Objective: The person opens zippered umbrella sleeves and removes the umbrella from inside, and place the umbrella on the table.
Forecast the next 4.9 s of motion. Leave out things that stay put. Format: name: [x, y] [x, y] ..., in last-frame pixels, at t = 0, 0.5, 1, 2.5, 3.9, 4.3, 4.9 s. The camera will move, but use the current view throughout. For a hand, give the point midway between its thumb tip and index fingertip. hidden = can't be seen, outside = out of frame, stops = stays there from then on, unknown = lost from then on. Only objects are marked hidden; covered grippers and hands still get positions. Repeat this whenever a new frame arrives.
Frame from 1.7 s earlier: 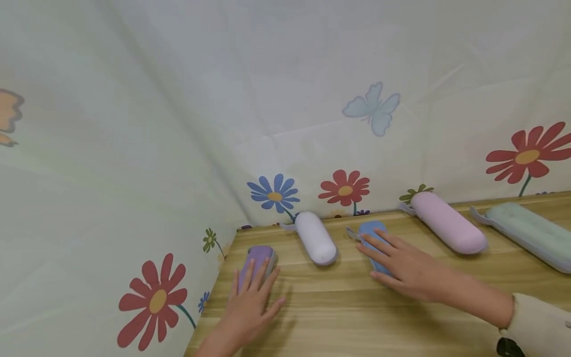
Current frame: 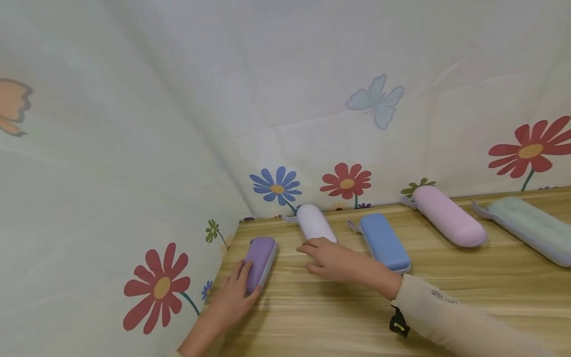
purple zippered umbrella case: [258, 266] [262, 264] [264, 263] [267, 266] [268, 262] [267, 256] [261, 252]
left hand: [253, 270] [249, 271] [253, 265] [257, 265] [257, 260] [257, 256] [258, 248]
right hand: [297, 256] [284, 250] [281, 244] [275, 243] unknown

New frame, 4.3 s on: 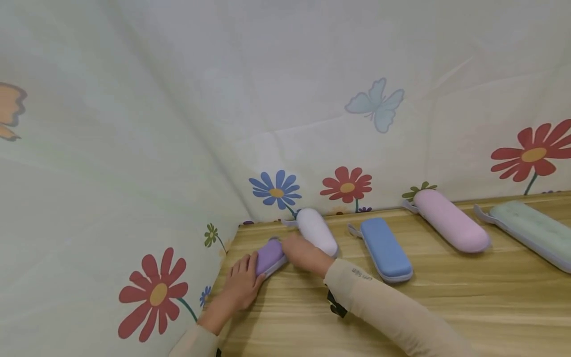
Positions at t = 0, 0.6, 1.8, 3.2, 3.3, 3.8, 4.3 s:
left hand: [256, 260] [257, 253] [252, 273] [259, 256] [260, 258] [257, 256] [262, 255]

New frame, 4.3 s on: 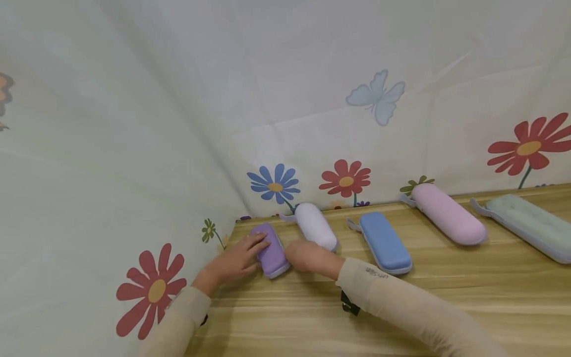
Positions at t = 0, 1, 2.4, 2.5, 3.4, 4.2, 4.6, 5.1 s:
purple zippered umbrella case: [269, 250] [275, 249] [276, 240] [275, 241] [275, 240] [272, 242] [267, 248] [267, 238]
left hand: [261, 250] [264, 233] [260, 235] [258, 235] [254, 233] [286, 238] [276, 256] [273, 242]
right hand: [291, 259] [280, 270] [269, 259] [267, 259] [259, 254] [292, 239] [291, 245] [280, 256]

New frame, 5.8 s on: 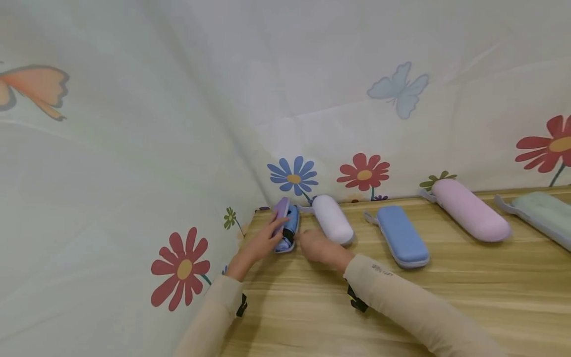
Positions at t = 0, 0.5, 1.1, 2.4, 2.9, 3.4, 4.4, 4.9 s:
purple zippered umbrella case: [285, 226] [274, 228] [274, 229] [271, 229] [270, 228] [271, 229] [270, 229] [273, 223]
folded blue and black umbrella: [289, 230] [289, 230] [289, 230] [282, 226] [282, 226] [284, 224] [282, 224] [303, 262]
left hand: [279, 222] [249, 231] [264, 241] [271, 239] [271, 238] stops
right hand: [294, 242] [293, 239] [295, 239] [279, 221] [273, 223] [277, 220] [278, 215] [291, 254]

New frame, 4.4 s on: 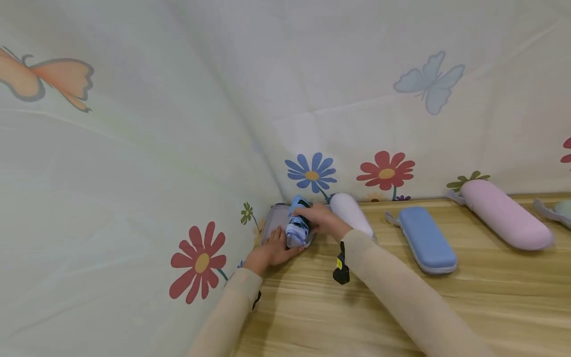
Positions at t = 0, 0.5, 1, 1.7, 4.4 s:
folded blue and black umbrella: [299, 222] [319, 261] [328, 285] [310, 277] [295, 269]
blue zippered umbrella case: [427, 240] [427, 240] [427, 240] [427, 240] [434, 219]
left hand: [287, 235] [285, 231] [287, 229] [281, 223] [349, 218]
right hand: [295, 213] [307, 253] [310, 265] [294, 261] [398, 210]

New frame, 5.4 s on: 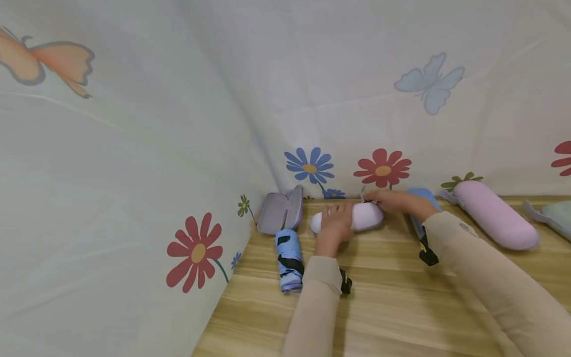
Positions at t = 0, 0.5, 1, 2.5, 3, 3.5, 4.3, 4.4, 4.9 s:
white zippered umbrella case: [348, 218] [349, 222] [347, 219] [349, 221] [357, 225] [359, 222] [362, 219] stops
left hand: [346, 216] [352, 220] [355, 216] [354, 209] [356, 216] [354, 210] [356, 203] [360, 206] [361, 226]
right hand: [359, 201] [363, 207] [378, 210] [377, 213] unknown

